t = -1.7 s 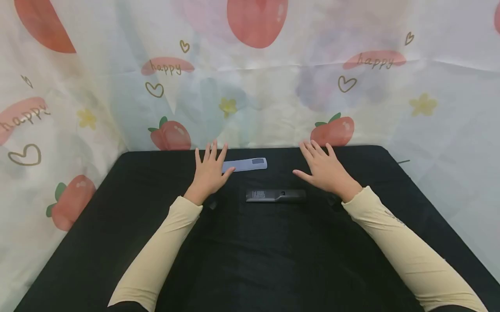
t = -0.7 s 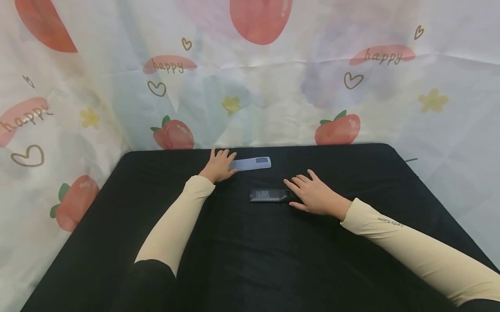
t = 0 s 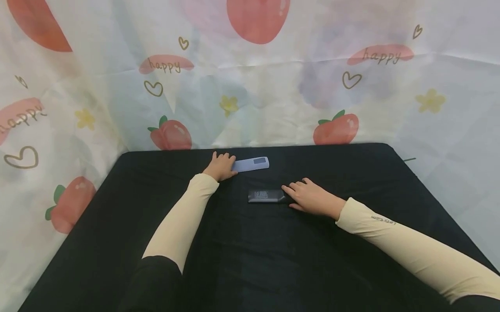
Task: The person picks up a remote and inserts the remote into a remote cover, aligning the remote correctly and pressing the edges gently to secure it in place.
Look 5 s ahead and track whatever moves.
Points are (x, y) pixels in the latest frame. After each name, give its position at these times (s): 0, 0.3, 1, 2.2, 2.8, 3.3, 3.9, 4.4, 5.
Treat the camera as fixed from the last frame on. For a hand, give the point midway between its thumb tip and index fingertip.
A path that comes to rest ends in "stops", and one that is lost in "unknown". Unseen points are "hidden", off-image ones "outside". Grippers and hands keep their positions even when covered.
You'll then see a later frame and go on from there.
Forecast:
translucent pale blue remote cover: (245, 165) (245, 165) (244, 166) (241, 170) (244, 184) (243, 185) (242, 186) stops
black remote control: (278, 196) (278, 196) (278, 192) (298, 164) (290, 172) (286, 176) (287, 177) stops
left hand: (245, 166) (244, 167) (247, 168) (243, 169) (247, 184) (247, 187) (261, 187) (260, 185) (261, 183)
right hand: (295, 197) (295, 197) (296, 190) (320, 161) (307, 169) (303, 174) (304, 176) (301, 179) (299, 178)

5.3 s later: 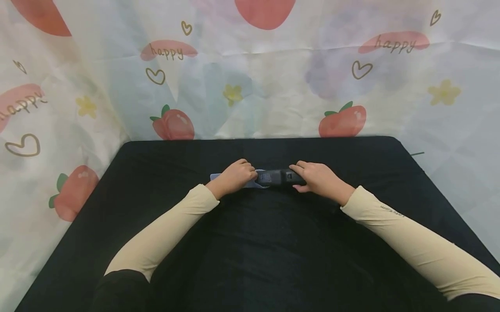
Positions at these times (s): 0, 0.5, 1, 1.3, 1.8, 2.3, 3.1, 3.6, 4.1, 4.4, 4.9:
translucent pale blue remote cover: (240, 179) (238, 177) (232, 162) (229, 160) (232, 162) (231, 161) (232, 161) (231, 162) (236, 161) (237, 160) (238, 156)
black remote control: (287, 177) (282, 177) (287, 164) (288, 164) (288, 164) (289, 163) (291, 162) (292, 158) (289, 160) (287, 159) (289, 154)
left hand: (262, 178) (260, 178) (262, 163) (261, 161) (263, 162) (265, 162) (269, 160) (259, 154) (262, 155) (264, 154) (259, 150)
right hand: (301, 177) (299, 178) (304, 165) (307, 165) (304, 164) (301, 163) (301, 161) (305, 154) (303, 160) (302, 159) (304, 151)

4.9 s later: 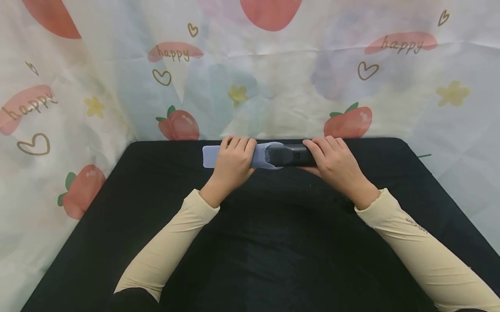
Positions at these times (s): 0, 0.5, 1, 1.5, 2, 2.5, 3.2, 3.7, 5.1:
translucent pale blue remote cover: (243, 156) (242, 158) (242, 159) (247, 156) (247, 161) (245, 162) (253, 150) (251, 158) (244, 122)
black remote control: (294, 155) (288, 158) (285, 159) (290, 154) (286, 160) (282, 161) (285, 153) (281, 160) (267, 138)
left hand: (263, 150) (264, 149) (266, 149) (260, 147) (262, 152) (262, 154) (264, 143) (266, 152) (257, 134)
right hand: (309, 152) (304, 156) (301, 156) (310, 152) (305, 161) (300, 162) (310, 157) (304, 161) (289, 150)

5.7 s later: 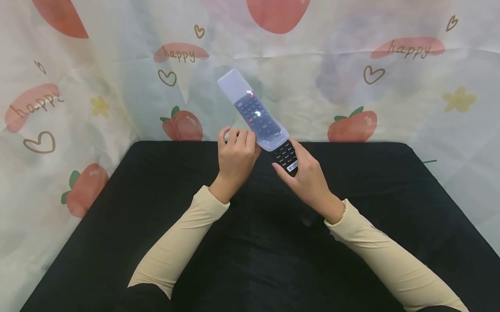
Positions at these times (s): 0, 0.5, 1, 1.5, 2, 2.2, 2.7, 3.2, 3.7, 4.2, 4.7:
translucent pale blue remote cover: (253, 111) (254, 116) (253, 117) (245, 149) (240, 155) (247, 148) (243, 151) (248, 121) (244, 110) (245, 115) (241, 114)
black remote control: (270, 134) (270, 136) (268, 135) (269, 157) (269, 162) (269, 153) (269, 155) (272, 136) (266, 131) stops
left hand: (259, 137) (265, 146) (265, 145) (276, 148) (274, 151) (272, 150) (268, 147) (263, 149) (268, 144) (276, 151) (276, 151)
right hand: (288, 153) (290, 151) (292, 151) (295, 159) (292, 168) (295, 161) (292, 162) (299, 148) (291, 149) (290, 146) (292, 145)

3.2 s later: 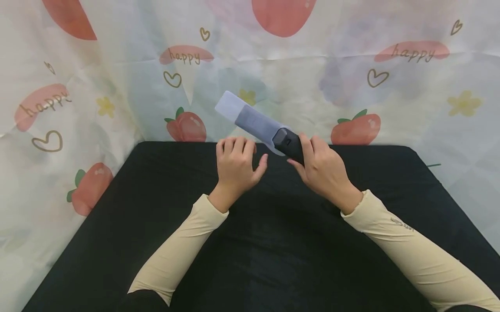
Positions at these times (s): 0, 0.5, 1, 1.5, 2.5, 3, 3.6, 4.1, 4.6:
translucent pale blue remote cover: (252, 122) (249, 111) (250, 116) (246, 115) (249, 121) (246, 123) (247, 140) (254, 155) (258, 137)
black remote control: (276, 138) (270, 132) (270, 134) (269, 132) (269, 136) (266, 135) (270, 146) (271, 157) (273, 146)
left hand: (267, 150) (272, 146) (280, 152) (280, 152) (281, 154) (281, 158) (267, 139) (273, 153) (272, 140)
right hand: (303, 150) (294, 151) (293, 148) (295, 146) (298, 151) (293, 147) (300, 152) (307, 155) (304, 160)

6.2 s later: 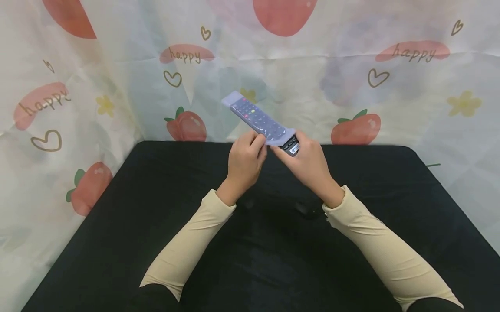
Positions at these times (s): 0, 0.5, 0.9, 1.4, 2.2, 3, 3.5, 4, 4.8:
translucent pale blue remote cover: (258, 120) (264, 117) (263, 118) (263, 123) (251, 133) (256, 133) (257, 135) (257, 132) (263, 130)
black remote control: (267, 128) (271, 126) (269, 127) (269, 132) (260, 142) (263, 142) (262, 141) (262, 137) (268, 137)
left hand: (271, 144) (270, 137) (266, 141) (273, 151) (280, 151) (290, 155) (291, 161) (285, 156) (270, 154)
right hand: (288, 145) (286, 145) (288, 147) (288, 150) (284, 155) (286, 160) (286, 158) (290, 156) (289, 156)

